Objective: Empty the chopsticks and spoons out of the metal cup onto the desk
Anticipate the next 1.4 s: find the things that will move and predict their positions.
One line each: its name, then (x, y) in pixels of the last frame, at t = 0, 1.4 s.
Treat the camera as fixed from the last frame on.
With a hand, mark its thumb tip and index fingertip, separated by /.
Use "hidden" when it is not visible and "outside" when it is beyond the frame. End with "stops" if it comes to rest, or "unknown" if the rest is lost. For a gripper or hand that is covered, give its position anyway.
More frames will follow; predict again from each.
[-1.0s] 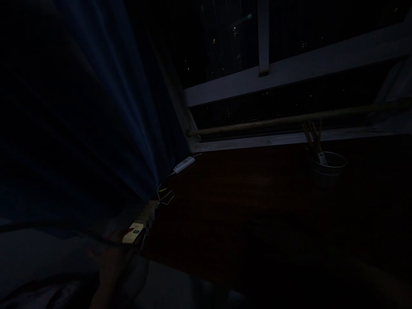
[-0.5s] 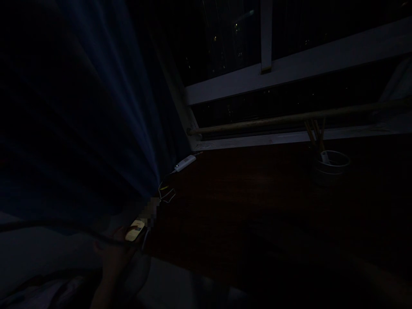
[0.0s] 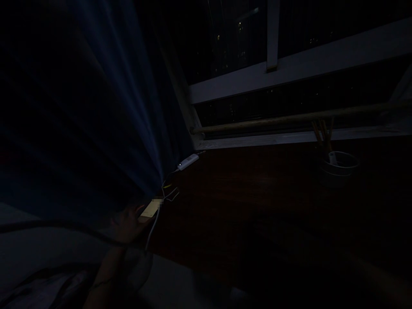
left hand: (149, 216)/(142, 206) (152, 223)/(146, 214)

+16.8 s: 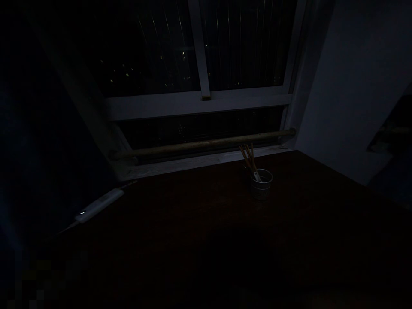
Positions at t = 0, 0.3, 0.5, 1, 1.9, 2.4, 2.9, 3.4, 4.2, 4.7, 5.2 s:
metal cup: (261, 184) (261, 184) (261, 184) (261, 184) (260, 183) (259, 184) (248, 198) (238, 223) (232, 240) (235, 241) (234, 236)
bundle of wooden chopsticks: (250, 160) (250, 160) (250, 160) (250, 160) (249, 160) (246, 161) (229, 173) (204, 206) (98, 195) hidden hidden

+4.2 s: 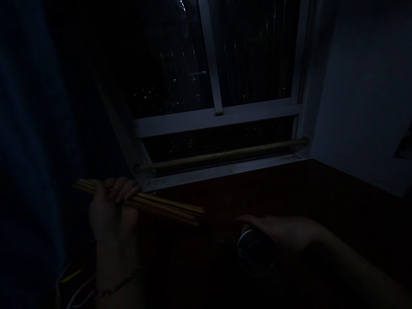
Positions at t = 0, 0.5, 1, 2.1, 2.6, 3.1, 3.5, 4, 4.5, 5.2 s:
metal cup: (256, 251) (261, 252) (259, 247) (258, 236) (259, 236) (255, 220) (254, 212) (249, 222) stops
bundle of wooden chopsticks: (142, 203) hidden hidden (171, 233) (175, 232) (172, 243) stops
shiny metal spoon: hidden hidden hidden hidden hidden hidden (242, 196) (234, 201) (236, 205) (181, 215)
left hand: (98, 180)/(111, 192) (174, 203)/(174, 202) (181, 209)/(177, 209) (168, 219)/(168, 220) (179, 219)/(173, 216) (192, 208)/(187, 201) (243, 204)/(241, 197) (235, 197)/(239, 201) (234, 197)/(235, 210) (173, 179)/(173, 182)
right hand: (280, 269)/(238, 221) (287, 275)/(241, 218) (277, 261)/(243, 213) (271, 253)/(246, 203) (269, 252)/(245, 202) (261, 237)/(247, 191) (253, 222)/(251, 184) (250, 237)/(244, 193) (250, 236)/(246, 192) (252, 234)/(249, 190)

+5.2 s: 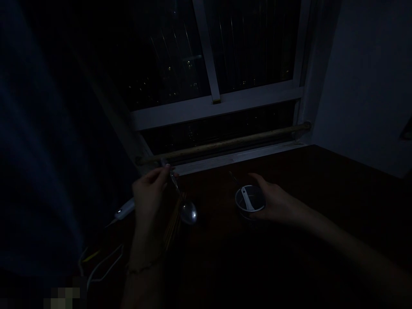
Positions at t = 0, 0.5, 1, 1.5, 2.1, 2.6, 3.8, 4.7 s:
metal cup: (250, 203) (252, 203) (251, 202) (250, 204) (246, 209) (245, 212) stops
shiny metal spoon: (182, 198) (184, 204) (186, 209) (187, 213) (187, 213) (187, 213) hidden hidden
long metal spoon: (234, 179) (235, 179) (234, 178) (231, 181) (230, 188) (203, 180) hidden hidden
right hand: (251, 215)/(248, 175) (253, 213)/(250, 175) (253, 214)/(249, 175) (252, 217)/(247, 176) (245, 223)/(243, 182) (247, 227)/(242, 185) (248, 231)/(242, 185) (248, 231)/(242, 185)

